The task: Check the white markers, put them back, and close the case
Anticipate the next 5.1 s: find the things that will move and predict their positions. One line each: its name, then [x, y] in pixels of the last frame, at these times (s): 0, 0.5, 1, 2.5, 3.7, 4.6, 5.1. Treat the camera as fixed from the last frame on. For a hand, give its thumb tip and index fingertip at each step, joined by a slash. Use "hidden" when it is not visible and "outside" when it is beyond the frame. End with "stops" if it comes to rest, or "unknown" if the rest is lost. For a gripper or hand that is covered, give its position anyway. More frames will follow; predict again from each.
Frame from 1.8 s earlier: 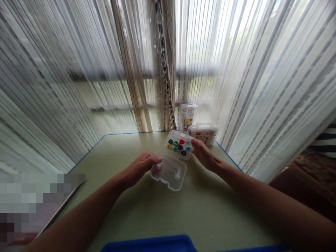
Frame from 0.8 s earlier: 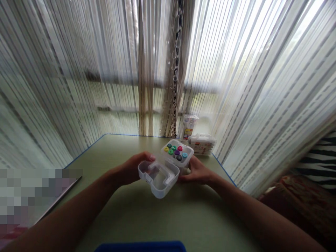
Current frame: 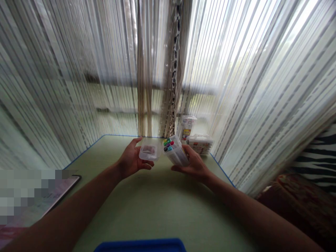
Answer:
clear plastic marker case with hinged lid: [175, 153] [175, 151] [172, 154] [170, 157] [171, 157] [175, 165] [178, 165]
left hand: [144, 140]/[155, 150] [147, 141]/[157, 148] [146, 137]/[152, 142] [164, 162]/[158, 143] [169, 164]/[164, 140] [168, 169]/[171, 146] [171, 173]/[173, 154]
right hand: [172, 170]/[177, 149] [172, 167]/[179, 149] [172, 168]/[177, 151] [166, 179]/[173, 156] [164, 180]/[170, 158] [185, 169]/[185, 149] [186, 174]/[186, 155]

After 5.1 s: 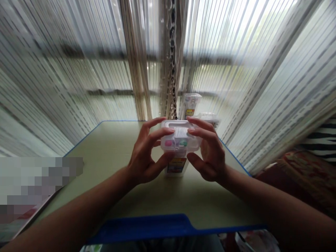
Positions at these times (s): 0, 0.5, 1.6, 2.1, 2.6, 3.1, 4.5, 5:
clear plastic marker case with hinged lid: [179, 146] [178, 146] [178, 148] [180, 147] [184, 148] stops
left hand: [172, 154]/[173, 133] [172, 157]/[173, 131] [177, 158]/[173, 130] [180, 157]/[174, 132] [184, 151]/[178, 134] [186, 148]/[179, 135] [185, 144]/[177, 134] [186, 144]/[178, 134]
right hand: [189, 154]/[189, 133] [186, 153]/[188, 131] [182, 156]/[189, 130] [185, 155]/[190, 131] [187, 151]/[193, 133] [188, 150]/[194, 135] [190, 144]/[193, 136] [190, 143]/[187, 134]

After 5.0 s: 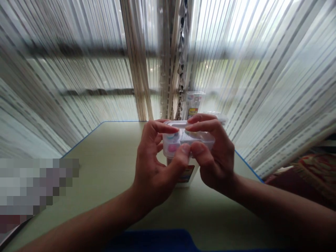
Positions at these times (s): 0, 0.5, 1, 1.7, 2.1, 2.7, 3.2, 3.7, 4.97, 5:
left hand: [187, 146]/[177, 135] [185, 148]/[178, 135] [186, 148]/[179, 136] [189, 147]/[179, 136] [188, 147]/[179, 136] [192, 149]/[180, 135] [194, 150]/[182, 135] [189, 152]/[181, 135] [195, 154]/[181, 136] [195, 154]/[181, 136]
right hand: [192, 145]/[189, 135] [192, 149]/[191, 135] [192, 149]/[192, 135] [195, 148]/[194, 134] [195, 147]/[195, 134] [196, 149]/[194, 134] [197, 151]/[195, 134] [195, 152]/[195, 134] [198, 151]/[195, 133] [198, 151]/[195, 133]

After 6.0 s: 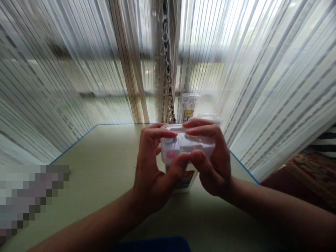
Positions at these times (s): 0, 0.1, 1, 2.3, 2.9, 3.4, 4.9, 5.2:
left hand: [188, 156]/[176, 139] [189, 159]/[176, 139] [179, 161]/[175, 139] [180, 167]/[177, 139] [181, 164]/[176, 139] [180, 165]/[176, 139] [181, 160]/[177, 139] [182, 166]/[176, 138]
right hand: [191, 155]/[189, 137] [190, 157]/[189, 137] [184, 159]/[188, 136] [192, 169]/[190, 136] [190, 167]/[190, 135] [192, 167]/[189, 135] [187, 160]/[188, 136] [185, 167]/[189, 136]

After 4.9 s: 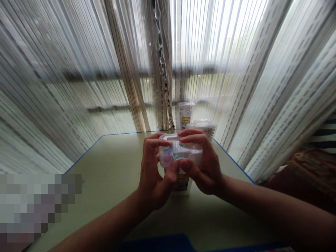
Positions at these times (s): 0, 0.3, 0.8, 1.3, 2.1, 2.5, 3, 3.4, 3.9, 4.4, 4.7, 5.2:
clear plastic marker case with hinged lid: [180, 162] [180, 163] [179, 162] [177, 164] [174, 166] [167, 165] [176, 180] [171, 169] [162, 167] [173, 152] [172, 151] [165, 144]
left hand: [177, 164]/[172, 147] [179, 170]/[172, 146] [174, 172]/[172, 146] [173, 166]/[159, 136] [172, 170]/[159, 140] [172, 177]/[156, 143] [184, 202]/[169, 160] [177, 189]/[157, 149] [150, 144]/[147, 137] [164, 152]/[159, 134] [169, 159]/[174, 152] [159, 150]/[164, 143]
right hand: [181, 164]/[181, 144] [180, 170]/[182, 144] [175, 169]/[182, 144] [193, 158]/[178, 135] [175, 142]/[178, 145] [173, 154]/[167, 154] [204, 178]/[189, 181] [185, 173]/[170, 151] [164, 180]/[162, 139] [173, 146]/[179, 129] [181, 141]/[180, 130] [176, 148]/[169, 142]

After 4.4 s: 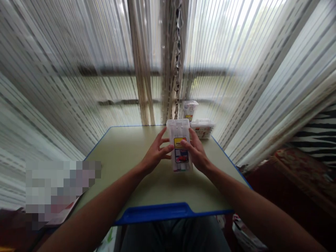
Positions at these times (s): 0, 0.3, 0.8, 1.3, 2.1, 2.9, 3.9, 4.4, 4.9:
clear plastic marker case with hinged lid: [180, 146] [179, 145] [174, 139] [173, 137] [170, 143] [168, 140] stops
left hand: [174, 146]/[167, 130] [178, 151]/[180, 145] [170, 144]/[173, 138] [171, 145]/[172, 136] [170, 145]/[172, 139] [163, 138]/[168, 140] [166, 140]/[169, 138] [166, 141]/[169, 136] [163, 138]/[168, 136]
right hand: [181, 141]/[184, 127] [187, 137]/[185, 127] [183, 143]/[175, 137] [178, 149]/[176, 139] [177, 163]/[170, 147] [178, 158]/[169, 148] [173, 157]/[170, 148] [172, 161]/[171, 148] [171, 172]/[167, 147]

